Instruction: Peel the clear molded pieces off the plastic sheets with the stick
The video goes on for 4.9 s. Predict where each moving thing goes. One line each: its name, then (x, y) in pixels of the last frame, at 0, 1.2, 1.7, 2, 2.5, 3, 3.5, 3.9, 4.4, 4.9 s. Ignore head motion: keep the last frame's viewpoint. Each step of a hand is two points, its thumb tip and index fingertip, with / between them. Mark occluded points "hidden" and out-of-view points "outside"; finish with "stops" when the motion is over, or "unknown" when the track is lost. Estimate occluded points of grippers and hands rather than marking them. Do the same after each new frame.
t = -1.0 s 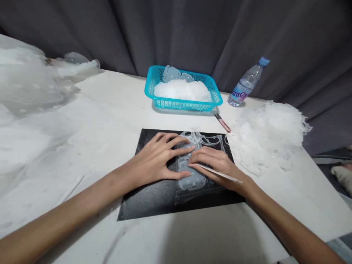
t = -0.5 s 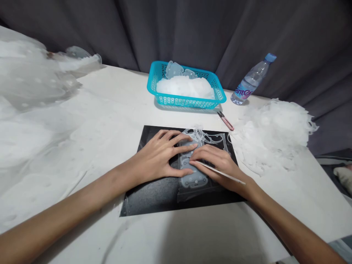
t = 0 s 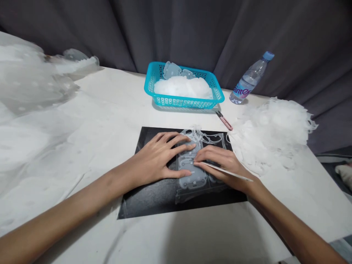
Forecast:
flat white stick: (225, 172) (214, 172) (242, 137) (235, 166) (233, 172) (221, 165) (228, 163) (184, 146) (180, 142) (209, 147)
clear plastic sheet: (202, 166) (199, 165) (202, 159) (200, 161) (201, 162) (201, 163) (201, 163) (199, 167) stops
clear molded square piece: (187, 154) (187, 154) (193, 140) (189, 141) (184, 150) (184, 150) (184, 155) (182, 164) (184, 170) (180, 166)
clear molded square piece: hidden hidden (219, 168) (222, 177) stops
left hand: (189, 173)/(195, 146) (187, 159)/(169, 159) (190, 163)/(175, 175) (185, 151)/(174, 162) (190, 151)/(191, 148) (194, 153)/(194, 151) (192, 155)/(190, 155) (187, 154)/(182, 158) (184, 168)/(183, 175) (179, 163)/(178, 163)
right hand: (200, 165)/(196, 166) (193, 161)/(186, 155) (216, 129)/(212, 134) (204, 152)/(200, 150) (220, 143)/(208, 147) (201, 152)/(199, 155) (211, 147)/(212, 153) (181, 145)/(176, 147) (193, 140)/(185, 143) (191, 146)/(197, 151)

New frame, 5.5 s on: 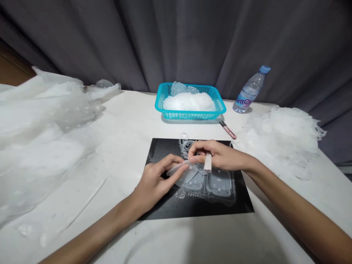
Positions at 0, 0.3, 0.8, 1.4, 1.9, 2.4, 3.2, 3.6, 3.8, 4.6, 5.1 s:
flat white stick: (208, 161) (212, 163) (209, 157) (210, 176) (211, 175) (219, 132) (257, 163) (238, 182) (240, 187) (238, 196) (244, 191)
clear plastic sheet: (204, 173) (203, 175) (205, 173) (203, 178) (203, 178) (203, 171) (196, 162) (196, 158) stops
clear molded square piece: (184, 173) (180, 171) (188, 172) (178, 169) (179, 163) (189, 134) hidden hidden hidden hidden hidden
clear molded square piece: (220, 183) (220, 183) (220, 183) (220, 183) (220, 183) (220, 183) (208, 167) (209, 163) stops
clear molded square piece: (194, 183) (194, 183) (194, 183) (194, 183) (194, 183) (194, 183) (183, 167) (183, 161) stops
left hand: (186, 169)/(184, 167) (183, 174)/(185, 167) (187, 179)/(188, 181) (175, 162)/(173, 165) (172, 160)/(174, 162) (183, 177)/(185, 156) (184, 179)/(181, 164) (197, 190)/(205, 176) (197, 192)/(204, 180) (202, 197)/(207, 180) (203, 198)/(206, 180)
right hand: (190, 161)/(193, 164) (191, 165)/(192, 166) (195, 157)/(194, 160) (192, 168)/(191, 163) (193, 163)/(193, 163) (199, 123)/(199, 125) (252, 157)/(222, 165) (215, 179)/(213, 179) (215, 182)/(211, 182) (213, 182)/(207, 182) (220, 184)/(213, 185)

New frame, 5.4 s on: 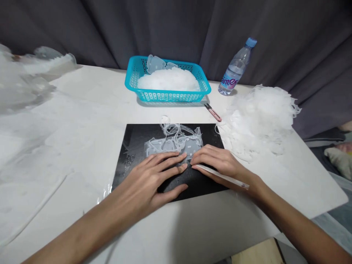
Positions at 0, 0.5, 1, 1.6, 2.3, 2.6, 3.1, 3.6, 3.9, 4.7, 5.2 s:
flat white stick: (222, 176) (222, 176) (221, 177) (228, 173) (219, 178) (223, 176) (213, 179) (230, 153) (218, 180) (213, 167) (211, 171)
clear plastic sheet: (175, 144) (176, 145) (175, 145) (175, 145) (176, 143) (176, 144) (174, 144) (174, 142) (177, 138) (172, 138) (176, 134)
clear molded square piece: (191, 147) (191, 147) (191, 147) (191, 147) (191, 147) (191, 147) (191, 147) (189, 137) (181, 146) (181, 141) (179, 145)
left hand: (185, 185)/(189, 166) (185, 185)/(189, 167) (185, 186)/(189, 166) (185, 184)/(189, 167) (184, 184)/(188, 167) (184, 185)/(188, 167) (183, 184)/(187, 169) (181, 179)/(185, 166) (182, 142)/(179, 161) (179, 144)/(183, 145) (186, 146)/(186, 144)
right hand: (198, 167)/(193, 168) (196, 168)/(191, 167) (196, 167)/(192, 168) (200, 167)/(197, 169) (196, 166)/(193, 167) (198, 167)/(195, 167) (198, 165)/(186, 159) (203, 141)/(195, 138) (193, 166)/(180, 156) (197, 150)/(196, 155) (195, 154)/(192, 158)

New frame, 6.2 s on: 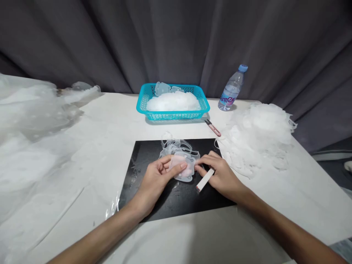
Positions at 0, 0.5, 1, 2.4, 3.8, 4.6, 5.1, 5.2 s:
flat white stick: (205, 180) (207, 164) (187, 158) (200, 159) (205, 162) (200, 175) (205, 176) (203, 176)
clear plastic sheet: (179, 153) (180, 157) (174, 159) (182, 154) (183, 155) (178, 150) (183, 156) (182, 160)
clear molded square piece: (181, 167) (178, 175) (181, 182) (179, 172) (177, 175) (175, 172) (172, 170) (167, 163)
left hand: (188, 164)/(186, 162) (185, 175)/(182, 163) (184, 179)/(185, 183) (172, 169)/(175, 170) (177, 170)/(178, 172) (173, 164)/(172, 166) (169, 158)/(173, 155) (166, 151)/(170, 148)
right hand: (195, 168)/(193, 170) (191, 157)/(191, 159) (181, 161)/(185, 161) (193, 151)/(196, 156) (196, 155)/(196, 157) (184, 173)/(182, 167) (194, 169)/(199, 166) (193, 171)/(198, 167)

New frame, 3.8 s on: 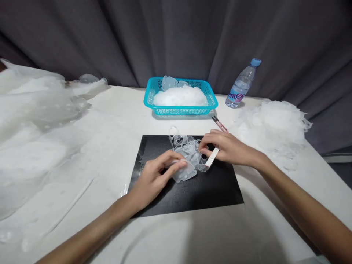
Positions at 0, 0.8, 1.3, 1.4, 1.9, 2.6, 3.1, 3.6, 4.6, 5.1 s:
flat white stick: (212, 158) (209, 171) (212, 172) (209, 172) (202, 182) (213, 176) (224, 177) (219, 189) (226, 187) (219, 190)
clear plastic sheet: (190, 150) (186, 145) (190, 151) (188, 155) (182, 157) (188, 155) (186, 151) stops
clear molded square piece: (184, 169) (183, 167) (180, 164) (175, 157) hidden hidden hidden hidden hidden hidden
left hand: (184, 165)/(185, 167) (181, 158)/(179, 160) (177, 152)/(180, 149) (174, 146)/(177, 143) (168, 109)/(168, 107) (176, 159)/(179, 149) (177, 190)/(188, 174) (180, 196)/(188, 178) (180, 194)/(188, 179) (180, 198)/(189, 178)
right hand: (203, 150)/(203, 153) (192, 168)/(190, 162) (201, 164)/(206, 162) (200, 167)/(204, 163) (197, 164)/(199, 167) (206, 163)/(208, 166) (198, 172)/(196, 173) (196, 179)/(192, 179) (200, 177)/(196, 178) (195, 177)/(191, 178)

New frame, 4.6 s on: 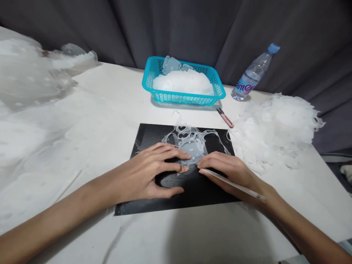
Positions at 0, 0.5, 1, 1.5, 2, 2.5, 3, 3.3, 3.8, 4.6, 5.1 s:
flat white stick: (234, 184) (225, 187) (227, 188) (224, 187) (218, 187) (214, 191) (249, 148) (231, 182) (240, 194) (222, 178) (208, 188)
clear plastic sheet: (191, 142) (191, 143) (190, 142) (190, 142) (190, 140) (191, 139) (199, 140) (193, 142) (189, 140) stops
clear molded square piece: (192, 151) (192, 151) (192, 151) (192, 151) (192, 151) (191, 147) (198, 147) (193, 142) (182, 151) (186, 148) (181, 155)
left hand: (181, 189)/(190, 173) (182, 193)/(191, 172) (181, 193)/(190, 170) (182, 193)/(190, 171) (182, 186)/(191, 172) (190, 162)/(180, 173) (178, 163)/(173, 177) (181, 156)/(162, 174) (182, 152)/(191, 154) (184, 152)/(190, 148) (190, 158)/(189, 160)
right hand: (205, 172)/(199, 173) (199, 172)/(194, 173) (201, 171)/(197, 171) (199, 170)/(195, 171) (197, 170)/(193, 165) (196, 164)/(191, 157) (218, 135)/(214, 140) (205, 159)/(196, 152) (206, 169)/(194, 162) (202, 159)/(202, 162) (197, 166)/(198, 171)

